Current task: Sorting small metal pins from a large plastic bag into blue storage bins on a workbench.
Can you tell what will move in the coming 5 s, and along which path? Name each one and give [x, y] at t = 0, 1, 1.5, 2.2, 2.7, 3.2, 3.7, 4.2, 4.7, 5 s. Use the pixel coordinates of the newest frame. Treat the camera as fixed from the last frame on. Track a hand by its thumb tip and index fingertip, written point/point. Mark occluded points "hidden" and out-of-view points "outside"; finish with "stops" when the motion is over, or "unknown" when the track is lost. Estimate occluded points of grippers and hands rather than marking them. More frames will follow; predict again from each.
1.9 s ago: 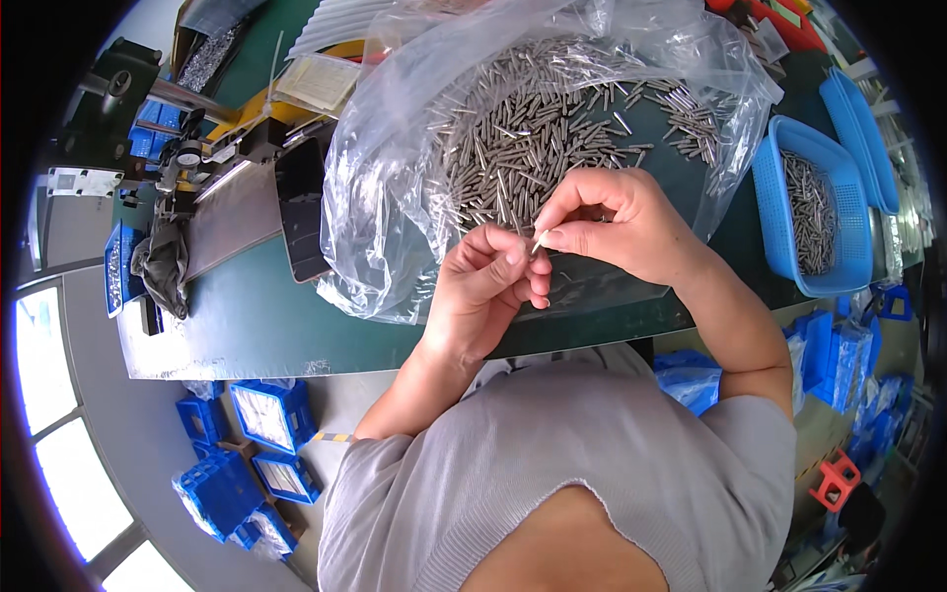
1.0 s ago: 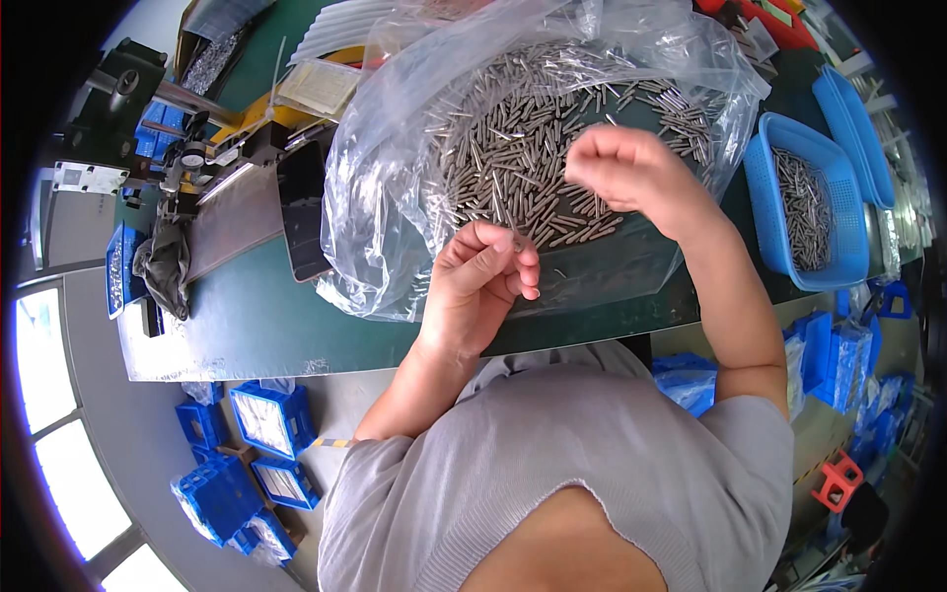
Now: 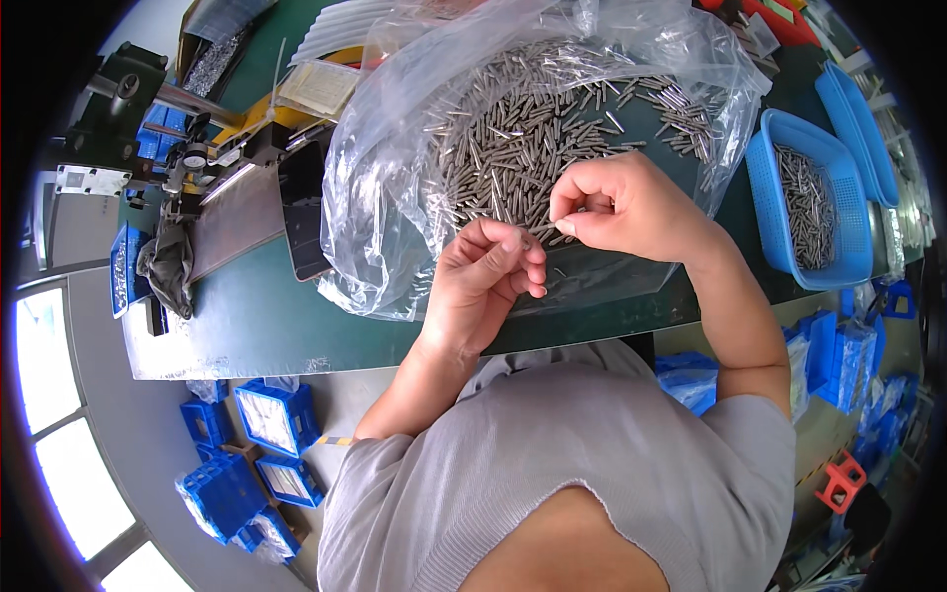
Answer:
metal pin: [556, 226] [624, 163] hidden hidden hidden hidden hidden hidden hidden hidden
metal pin: hidden hidden hidden hidden hidden [555, 192] [539, 210] [530, 229] [559, 195] hidden
right hand: [577, 225]/[570, 220] [595, 135]/[586, 146] [570, 202]/[572, 194] [563, 238]/[564, 227] [532, 234]/[544, 232] [557, 181]/[566, 174] [552, 196]/[552, 192] [542, 217]/[543, 216] [567, 170]/[564, 178] [559, 188]/[556, 185]

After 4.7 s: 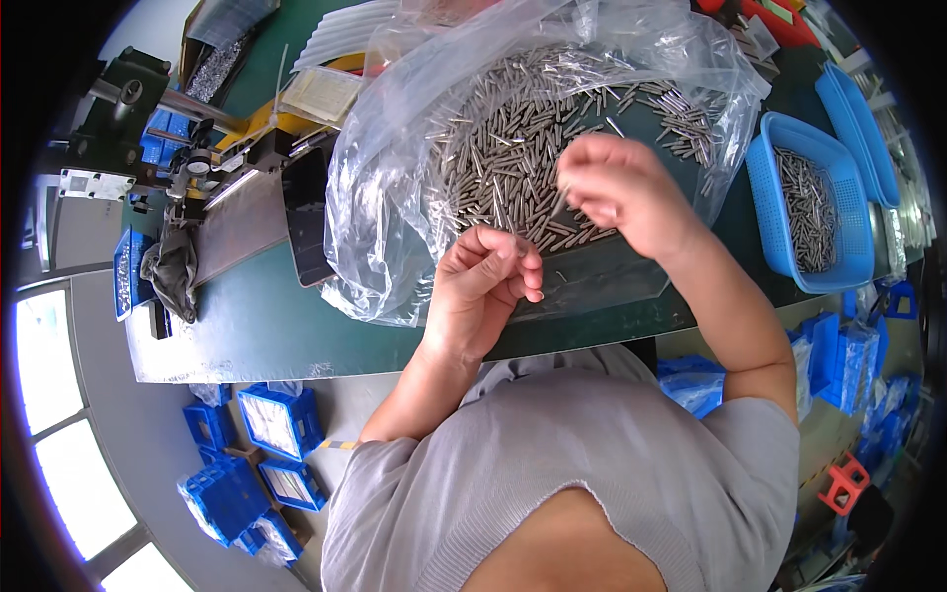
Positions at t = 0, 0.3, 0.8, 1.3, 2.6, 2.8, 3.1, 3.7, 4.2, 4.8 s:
metal pin: hidden hidden [543, 219] [526, 244] hidden hidden hidden hidden hidden hidden
right hand: [569, 176]/[566, 185] [561, 194]/[559, 191] [547, 210]/[549, 202] [539, 237]/[539, 236] [569, 222]/[567, 209] [570, 220]/[569, 205] [558, 228]/[560, 213] [560, 224]/[565, 211] [555, 224]/[559, 218] [526, 212]/[518, 212]

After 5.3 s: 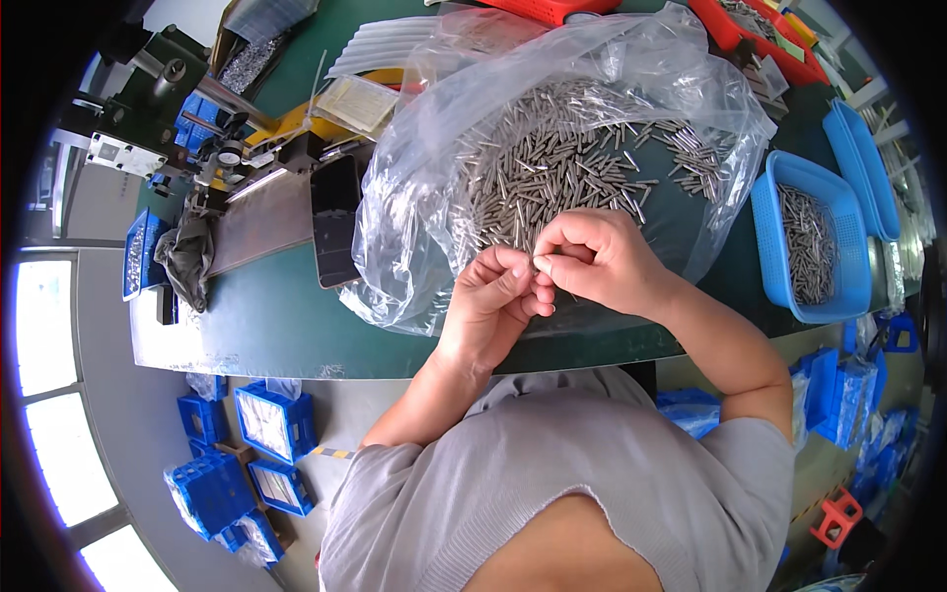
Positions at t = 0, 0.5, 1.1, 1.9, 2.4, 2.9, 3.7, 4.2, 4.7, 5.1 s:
small metal ring gauge: [533, 266] [529, 273] [537, 262] [546, 264] [552, 276] [545, 273] stops
metal pin: [536, 265] [641, 185] hidden hidden hidden hidden hidden hidden hidden hidden
metal pin: hidden hidden hidden [558, 251] [555, 279] [637, 185] hidden hidden hidden hidden
metal pin: hidden hidden hidden hidden hidden hidden hidden [555, 259] [548, 268] [611, 209]
left hand: [516, 262]/[526, 266] [515, 275]/[518, 277] [518, 262]/[525, 263] [528, 261]/[534, 268] [537, 275]/[541, 280] [529, 268]/[534, 275] stops
right hand: [549, 263]/[552, 262] [670, 187]/[675, 190] [698, 212]/[694, 194] [581, 249]/[580, 240] [567, 283]/[577, 275] [631, 173]/[619, 179] [589, 219]/[592, 215] [569, 245]/[566, 244] [561, 264]/[559, 260] [624, 188]/[613, 189]

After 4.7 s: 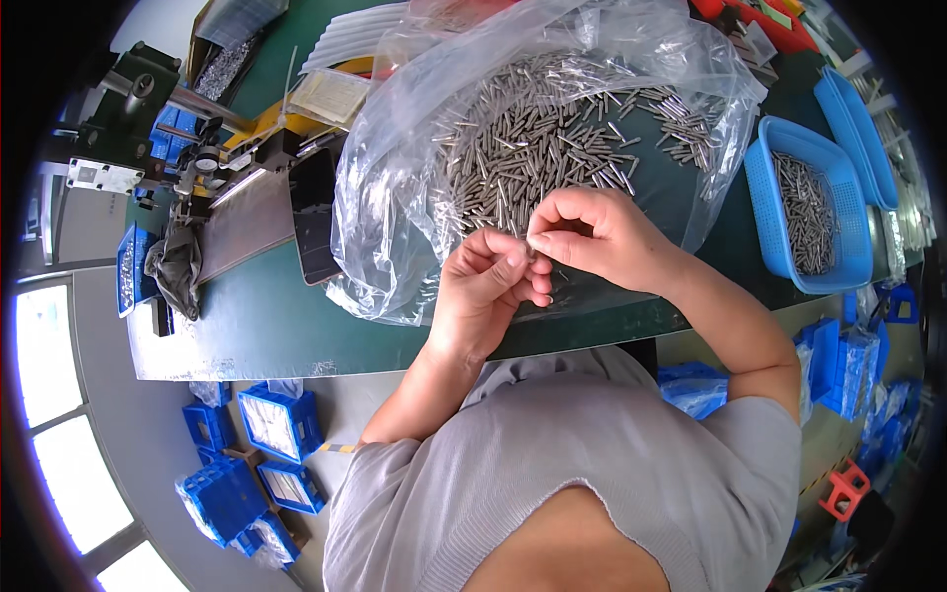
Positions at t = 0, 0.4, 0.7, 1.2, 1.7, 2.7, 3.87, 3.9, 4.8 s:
metal pin: [533, 247] [594, 181] hidden hidden hidden hidden hidden hidden hidden
metal pin: hidden hidden [603, 177] [552, 227] [544, 254] hidden hidden hidden hidden
metal pin: hidden hidden hidden hidden hidden [568, 221] [542, 245] [546, 239] hidden
right hand: [546, 242]/[544, 238] [607, 159]/[595, 160] [601, 179]/[600, 169] [571, 212]/[577, 213] [559, 242]/[574, 240] [588, 225]/[585, 210] [551, 232]/[559, 232] [558, 219]/[564, 222] [564, 226]/[573, 222]

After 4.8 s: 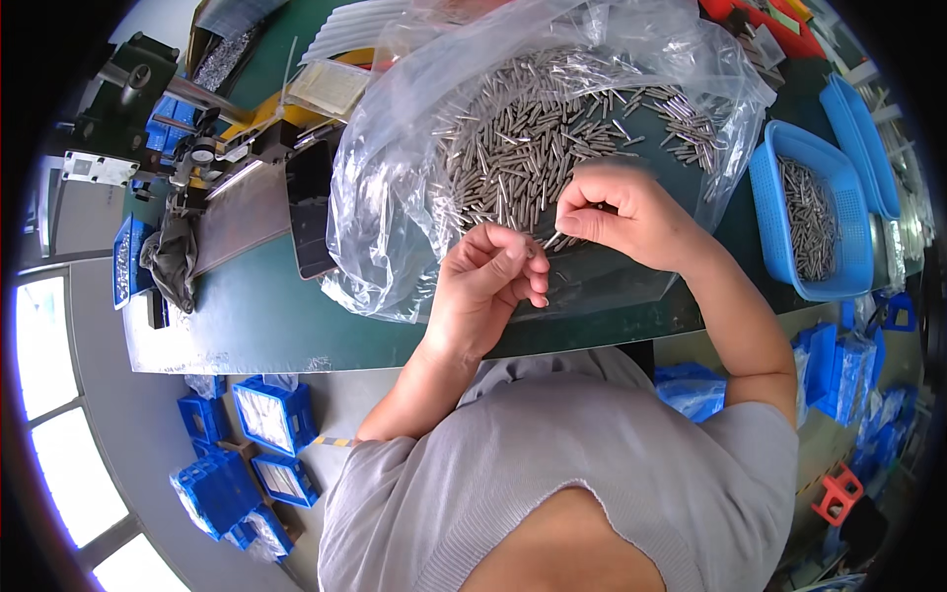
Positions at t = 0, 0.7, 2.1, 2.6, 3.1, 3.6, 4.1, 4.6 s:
metal pin: [553, 240] [569, 210] hidden hidden hidden hidden hidden hidden
metal pin: hidden hidden [537, 238] [534, 243] [556, 221] hidden hidden hidden
right hand: [565, 225]/[575, 221] [583, 190]/[583, 202] [550, 227]/[545, 224] [556, 235]/[555, 234] [577, 213]/[576, 210] [824, 188]/[826, 168] [582, 249]/[585, 244] [562, 212]/[558, 213]

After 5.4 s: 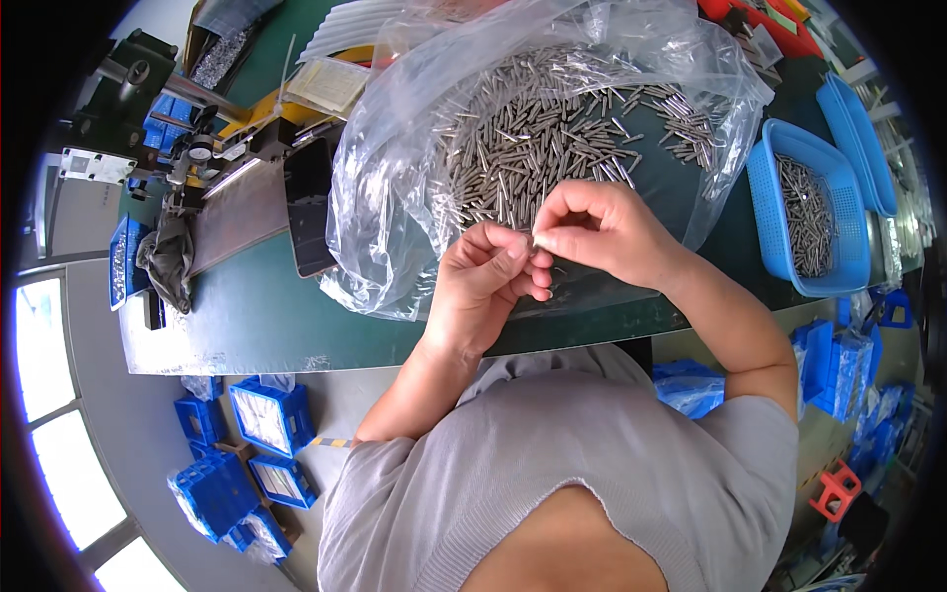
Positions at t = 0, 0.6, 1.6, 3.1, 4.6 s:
small metal ring gauge: [531, 246] [506, 235] [533, 245] [524, 244] [533, 248]
left hand: [513, 240]/[522, 247] [486, 232]/[494, 238] [514, 240]/[524, 245] stops
right hand: [552, 233]/[549, 231] [559, 247]/[559, 234] [545, 232]/[551, 232] [544, 240]/[541, 240] [542, 216]/[553, 217]

